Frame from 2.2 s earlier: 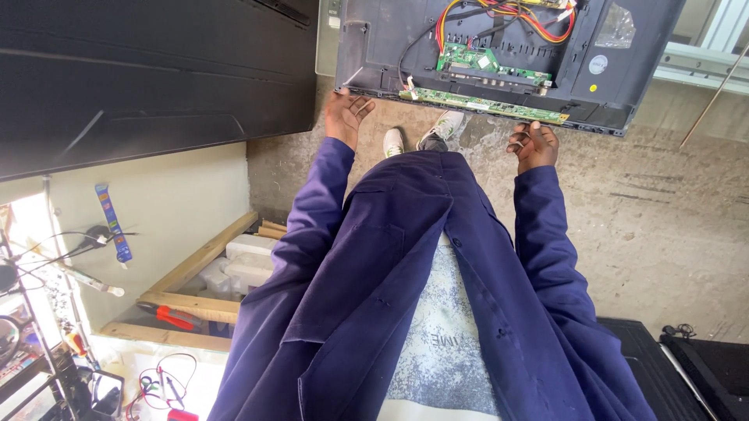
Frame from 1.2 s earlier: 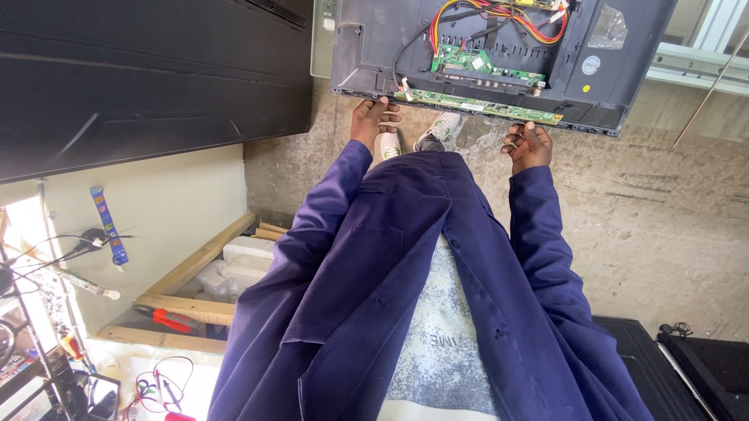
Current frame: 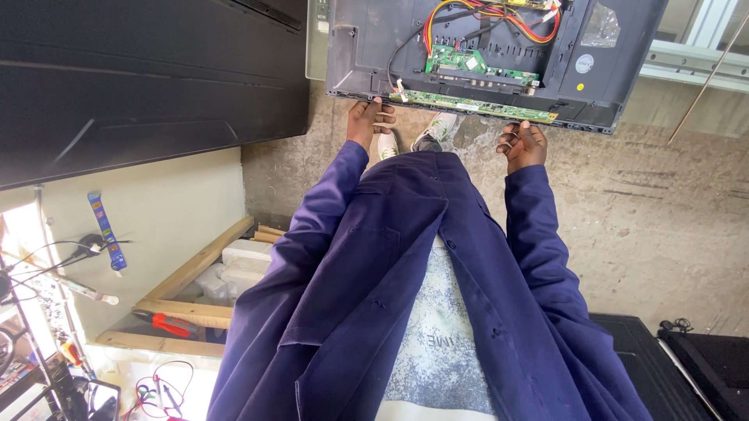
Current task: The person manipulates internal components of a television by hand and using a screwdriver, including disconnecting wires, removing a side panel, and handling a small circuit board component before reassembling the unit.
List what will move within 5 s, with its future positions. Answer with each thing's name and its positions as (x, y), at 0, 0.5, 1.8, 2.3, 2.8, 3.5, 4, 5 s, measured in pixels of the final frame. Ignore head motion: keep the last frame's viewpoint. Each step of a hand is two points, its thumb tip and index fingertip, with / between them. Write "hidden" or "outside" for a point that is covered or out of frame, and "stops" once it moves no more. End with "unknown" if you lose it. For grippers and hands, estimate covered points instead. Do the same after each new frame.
open black television casing with circuit boards: (488, 26) (489, 25) (489, 21) (490, 22) (500, 22) (483, 18) (481, 7) (444, 16)
left hand: (379, 97)/(384, 103) (381, 99)/(384, 103) (317, 92)/(328, 85) (316, 92)/(324, 90) outside outside outside outside
right hand: (526, 120)/(517, 128) (526, 121)/(517, 128) (604, 129)/(580, 130) (604, 127)/(582, 128) (599, 131)/(584, 125) (526, 153)/(517, 148) (522, 130)/(506, 123) (502, 123)/(486, 118)

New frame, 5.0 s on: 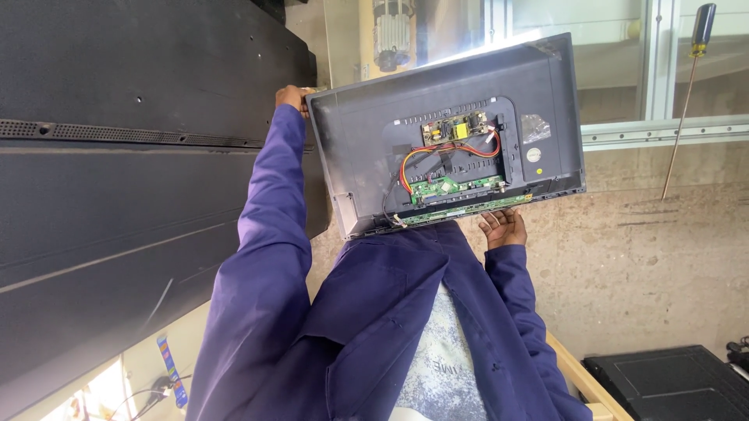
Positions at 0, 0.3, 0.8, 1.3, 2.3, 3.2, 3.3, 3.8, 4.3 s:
open black television casing with circuit boards: (448, 140) (449, 141) (443, 142) (446, 144) (427, 137) (427, 134) (428, 131) (429, 129) (440, 125)
left hand: (309, 92)/(313, 95) (313, 90)/(314, 92) (324, 95)/(324, 94) (318, 131)/(319, 129) (314, 157)/(314, 154) (314, 121)/(318, 119) (314, 113)/(320, 111) (315, 83)/(323, 81) (322, 119)/(331, 116)
right hand: (519, 212)/(504, 209) (518, 212)/(504, 210) (517, 212)/(504, 209) (515, 211)/(503, 209) (536, 202)/(528, 202) (519, 220)/(513, 221) (516, 220)/(510, 221) (504, 238)/(498, 235) (575, 115)/(586, 109)

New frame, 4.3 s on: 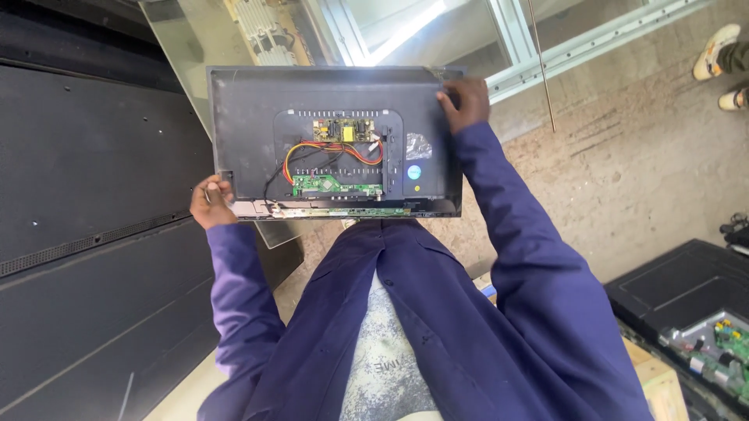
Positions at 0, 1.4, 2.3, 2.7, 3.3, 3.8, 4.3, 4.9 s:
open black television casing with circuit boards: (337, 143) (339, 144) (337, 158) stops
small clear plastic piece: hidden (432, 63) (477, 80) (443, 179) (399, 245) hidden hidden hidden
angular clear plastic cover: (418, 146) (418, 146) (418, 146) (418, 146) (418, 146) (406, 181) stops
small narrow circuit board: (207, 195) hidden (333, 241) (336, 247) (339, 258) (342, 267) (351, 260) (340, 258)
left hand: (209, 184)/(217, 179) (252, 234)/(257, 228) (344, 238)/(338, 232) (363, 243)/(372, 246) (347, 247)/(364, 255) (339, 256)/(345, 252) (348, 256)/(349, 244) (337, 261)/(344, 245)
right hand: (438, 95)/(444, 87) (432, 54)/(431, 55) (489, 76)/(485, 77) (462, 169)/(461, 174) (403, 244)/(395, 238) (407, 169)/(410, 168) (406, 166)/(409, 167) (408, 168)/(412, 172)

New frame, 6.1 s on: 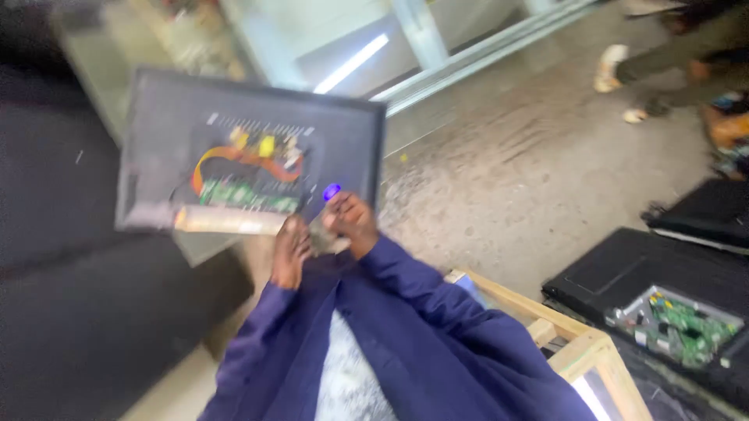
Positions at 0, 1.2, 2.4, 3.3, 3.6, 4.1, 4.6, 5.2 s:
angular clear plastic cover: (325, 229) (326, 230) (330, 248) hidden hidden hidden hidden hidden
small narrow circuit board: hidden (310, 222) (324, 245) (313, 250) (311, 252) (309, 257) (306, 262) (303, 274)
left hand: (297, 225)/(296, 217) (327, 216)/(319, 207) (328, 249)/(321, 233) (313, 260)/(313, 249) (296, 251)/(298, 254) (295, 250)/(301, 268) (306, 267)/(312, 259) (307, 267)/(308, 271)
right hand: (322, 217)/(330, 210) (326, 219)/(332, 212) (328, 239)/(327, 234) (318, 250)/(315, 260) (307, 268)/(300, 267) (293, 266)/(286, 246) (308, 267)/(293, 252) (302, 284)/(283, 261)

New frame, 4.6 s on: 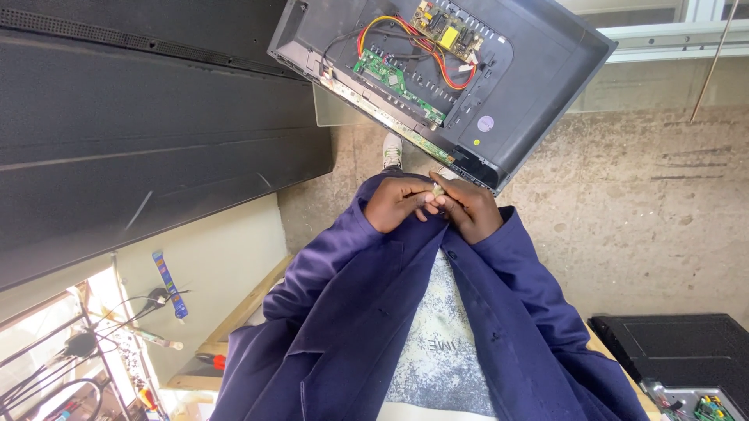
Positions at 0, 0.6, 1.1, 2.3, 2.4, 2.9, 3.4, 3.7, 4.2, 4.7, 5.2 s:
small narrow circuit board: (437, 191) (429, 201) (437, 217) (362, 215) (357, 211) (352, 224) hidden hidden hidden (338, 218) hidden
left hand: (432, 195)/(441, 190) (432, 195)/(430, 200) (443, 214)/(431, 223) (361, 212)/(360, 212) (356, 212)/(354, 214) (350, 225)/(358, 213) (338, 220)/(333, 221) (334, 215)/(332, 221) (338, 211)/(328, 225) (343, 212)/(336, 221) (338, 209)/(328, 220)
right hand: (438, 198)/(431, 175) (426, 212)/(423, 181) (432, 223)/(436, 219) (367, 219)/(354, 217) (361, 217)/(349, 216) (355, 220)/(353, 238) (347, 211)/(338, 231) (347, 214)/(340, 232) (328, 217)/(336, 236) (332, 217)/(338, 226) (350, 217)/(347, 229)

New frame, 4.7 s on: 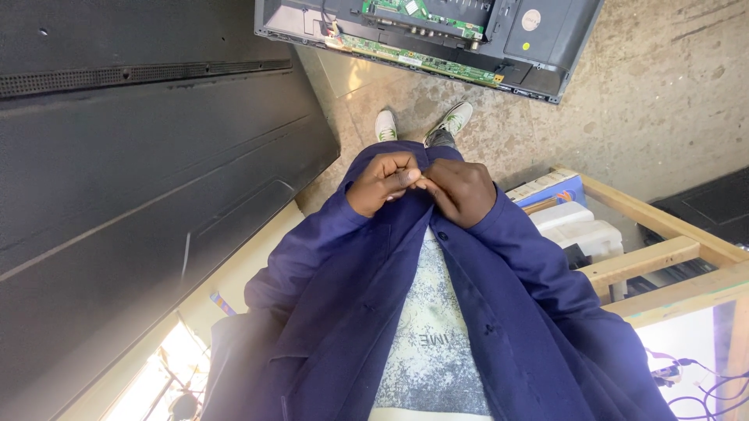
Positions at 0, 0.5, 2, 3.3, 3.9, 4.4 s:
left hand: (422, 171)/(416, 185) (426, 166)/(416, 184) (422, 163)/(413, 190) (428, 157)/(422, 183) (436, 163)/(436, 164) (433, 163)/(421, 180)
right hand: (420, 178)/(426, 188) (430, 174)/(429, 190) (418, 179)/(419, 173) (430, 176)/(435, 183) (449, 158)/(448, 180) (439, 158)/(441, 186)

